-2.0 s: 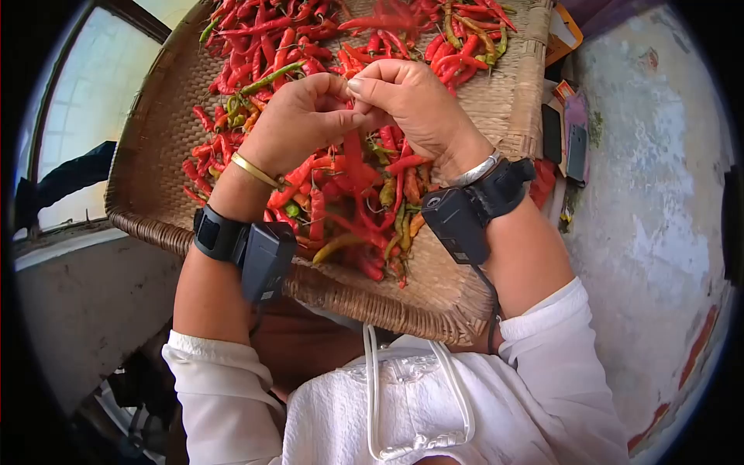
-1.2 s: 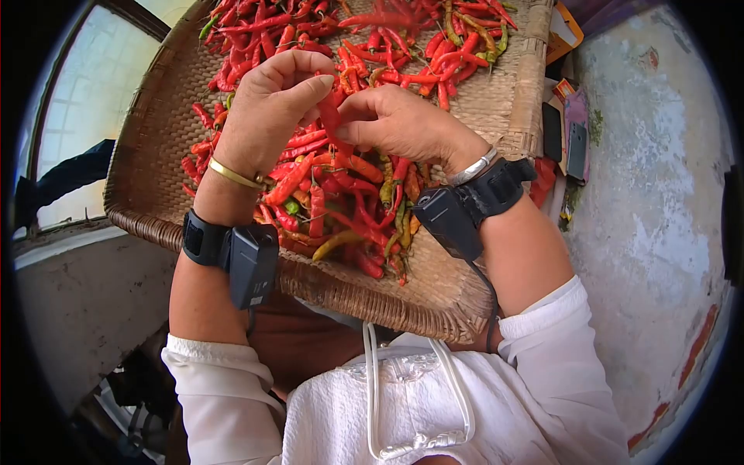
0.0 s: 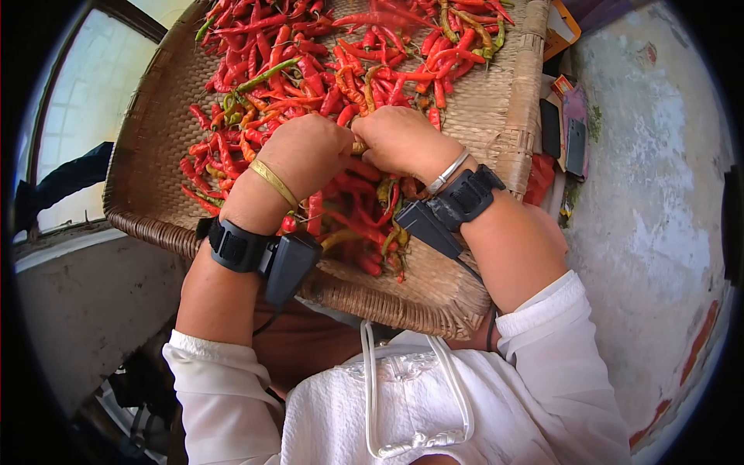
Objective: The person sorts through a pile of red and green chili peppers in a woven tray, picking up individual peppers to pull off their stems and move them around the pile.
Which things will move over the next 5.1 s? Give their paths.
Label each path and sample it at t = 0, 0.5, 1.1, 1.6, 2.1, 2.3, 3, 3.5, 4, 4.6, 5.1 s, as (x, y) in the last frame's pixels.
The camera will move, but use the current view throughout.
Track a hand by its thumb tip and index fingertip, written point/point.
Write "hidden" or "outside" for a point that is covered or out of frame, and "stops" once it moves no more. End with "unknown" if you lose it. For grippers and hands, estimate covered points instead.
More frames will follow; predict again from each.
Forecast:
green chili pepper: hidden (363, 143) (363, 143) (357, 138) (349, 113) (359, 112) (390, 45) stops
short red chili pepper: (346, 115) (346, 115) (346, 115) (346, 115) (340, 106) (322, 88) (338, 88) (409, 22) hidden hidden hidden
tapered red chili pepper: hidden hidden hidden hidden hidden hidden hidden hidden hidden (319, 179) (323, 156)
left hand: (337, 163)/(335, 153) (326, 120)/(322, 93) (340, 145)/(323, 141) (346, 145)/(330, 139) (334, 117)/(332, 112) (307, 89)/(308, 87) (320, 76)/(322, 84) (322, 121)/(307, 115) (326, 166)/(330, 150) (325, 104)/(326, 95) (329, 70)/(330, 64)
right hand: (373, 153)/(366, 142) (367, 129)/(379, 122) (355, 120)/(361, 102) (373, 145)/(368, 138) (362, 107)/(361, 103) (377, 93)/(377, 96) (336, 110)/(339, 105) (386, 34)/(375, 47) (347, 117)/(347, 107) (344, 148)/(344, 133) (327, 138)/(331, 137)

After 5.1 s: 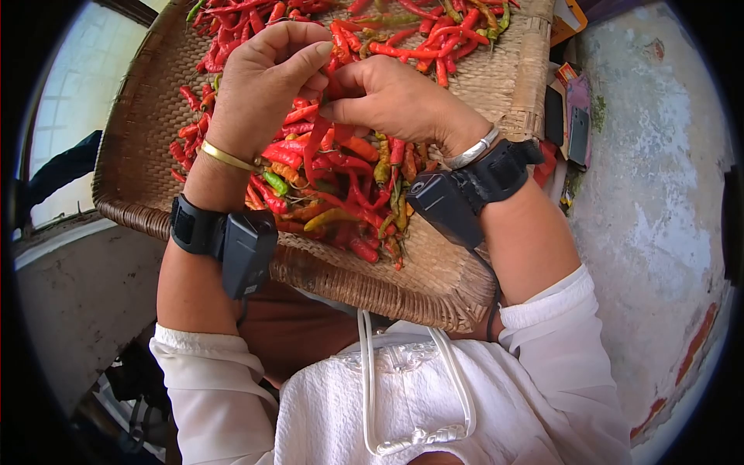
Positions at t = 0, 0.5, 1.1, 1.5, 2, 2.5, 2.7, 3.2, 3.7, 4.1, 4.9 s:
tapered red chili pepper: (317, 134) (330, 120) hidden hidden hidden hidden hidden hidden hidden hidden hidden
large orange-red chili pepper: (357, 145) (357, 145) (357, 145) (357, 145) (348, 143) (354, 123) (339, 114) (340, 98) (358, 27) (371, 34) (371, 34)
broad red chili pepper: hidden hidden hidden hidden hidden hidden hidden (325, 106) (339, 114) (326, 96) (400, 31)
left hand: (325, 41)/(326, 36) (356, 77)/(352, 77) (315, 108)/(304, 112) (331, 69)/(326, 51) (321, 144)/(329, 119) (328, 131)/(329, 113) (322, 109)/(322, 92) (319, 63)/(320, 57) (328, 68)/(329, 64) (316, 55)/(315, 45) (326, 156)/(322, 142)
right hand: (322, 114)/(327, 114) (335, 81)/(335, 93) (373, 129)/(375, 124) (366, 123)/(369, 116) outside/(399, 0) (344, 106)/(342, 96) (343, 106)/(338, 95) (359, 104)/(361, 102) (370, 19)/(361, 31) (338, 113)/(340, 115) (361, 110)/(364, 92)

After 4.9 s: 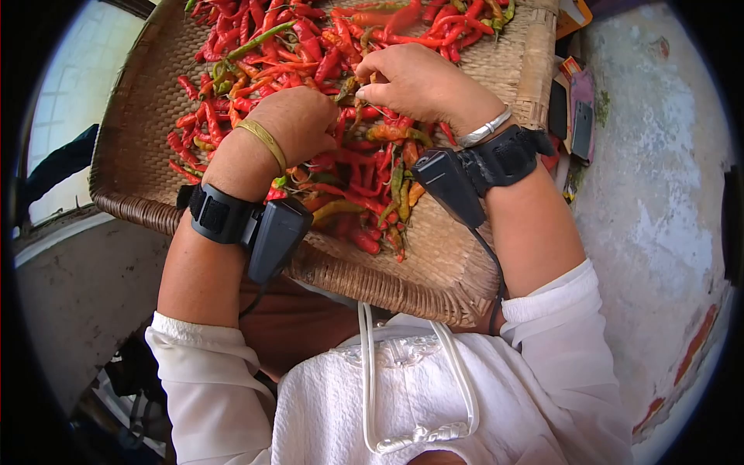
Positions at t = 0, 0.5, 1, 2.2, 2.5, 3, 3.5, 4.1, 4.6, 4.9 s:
plump red chili pepper: hidden hidden (334, 80) (351, 44) (360, 42) hidden hidden hidden hidden hidden
yellow-orange chili pepper: hidden hidden hidden (361, 114) (347, 110) (346, 98) (302, 20) (309, 72) hidden hidden
olive green chili pepper: hidden hidden hidden hidden (357, 101) (357, 101) (357, 101) (360, 99) (360, 100) (362, 68)
left hand: (326, 145)/(322, 131) (337, 143)/(323, 134) (332, 101)/(317, 97) (341, 118)/(343, 107) (334, 120)/(325, 109) (329, 125)/(323, 109) (329, 30)/(342, 34) (343, 107)/(355, 83) (330, 98)/(337, 89) (341, 77)/(338, 65)
right hand: (363, 97)/(366, 80) (365, 111)/(372, 97) (353, 94)/(355, 81) (343, 71)/(343, 78) (357, 35)/(347, 45) outside (341, 54)/(334, 57) (344, 82)/(345, 88) (372, 18)/(364, 25) (348, 80)/(350, 71)

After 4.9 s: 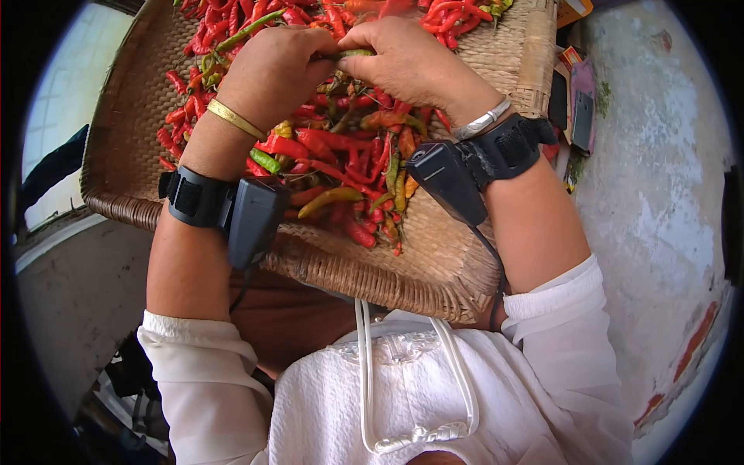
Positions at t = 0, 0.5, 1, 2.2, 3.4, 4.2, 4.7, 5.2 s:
thick red chili pepper: hidden hidden hidden hidden (343, 98) (349, 58) hidden hidden
left hand: (332, 64)/(328, 51) (310, 106)/(309, 91) (308, 78)/(306, 60) (311, 137)/(311, 115) (328, 117)/(323, 109) (338, 85)/(324, 78) (337, 92)/(327, 78) (323, 63)/(316, 38)
right hand: (339, 67)/(341, 58) outside (338, 46)/(346, 43) outside/(368, 7) (328, 69)/(341, 67) (340, 21)/(336, 24) (342, 62)/(348, 64) outside

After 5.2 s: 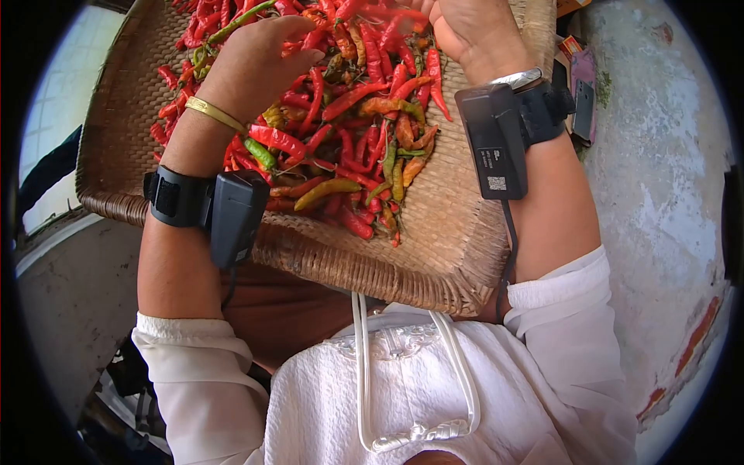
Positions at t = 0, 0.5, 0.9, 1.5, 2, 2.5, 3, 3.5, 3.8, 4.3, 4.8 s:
slender red chili pepper: (352, 99) (352, 99) (349, 118) hidden hidden hidden hidden hidden hidden hidden hidden
curved orange-red chili pepper: hidden hidden hidden hidden hidden hidden (336, 97) (338, 65) (328, 73) (341, 72) (328, 90)
left hand: (315, 50)/(308, 26) (308, 102)/(317, 82) (318, 116)/(317, 101) (309, 89)/(305, 69) (299, 111)/(316, 85) (326, 115)/(330, 108) (343, 112)/(344, 94) (353, 84)/(359, 68) (339, 50)/(342, 38) (323, 27)/(325, 7) (339, 36)/(344, 30)
right hand: outside (373, 84)/(372, 66) (394, 115)/(386, 108) outside (373, 95)/(376, 76) (373, 105)/(369, 95) (359, 91)/(360, 80) (335, 71)/(335, 62) (325, 31)/(332, 37) (327, 40)/(321, 11) (340, 41)/(320, 30)

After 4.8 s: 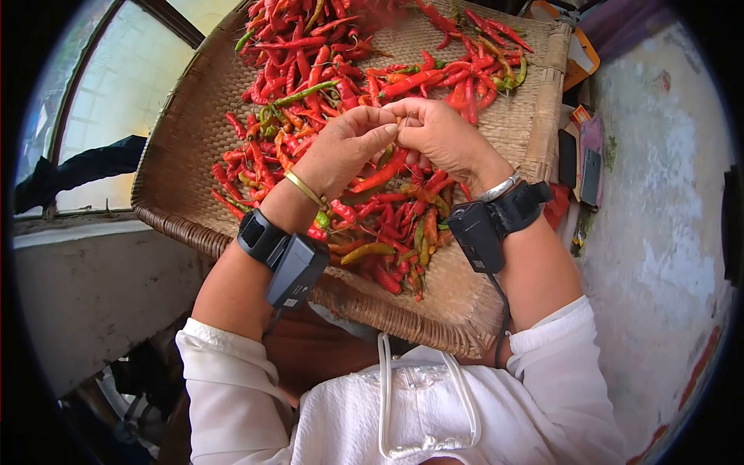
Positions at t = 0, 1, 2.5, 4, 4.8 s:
left hand: (392, 131)/(395, 124) (367, 106)/(375, 97) (354, 181)/(360, 169) (371, 128)/(365, 122) (348, 179)/(359, 166)
right hand: (394, 138)/(377, 123) (386, 125)/(373, 120) (370, 166)/(367, 150) (409, 157)/(404, 136) (422, 107)/(413, 93)

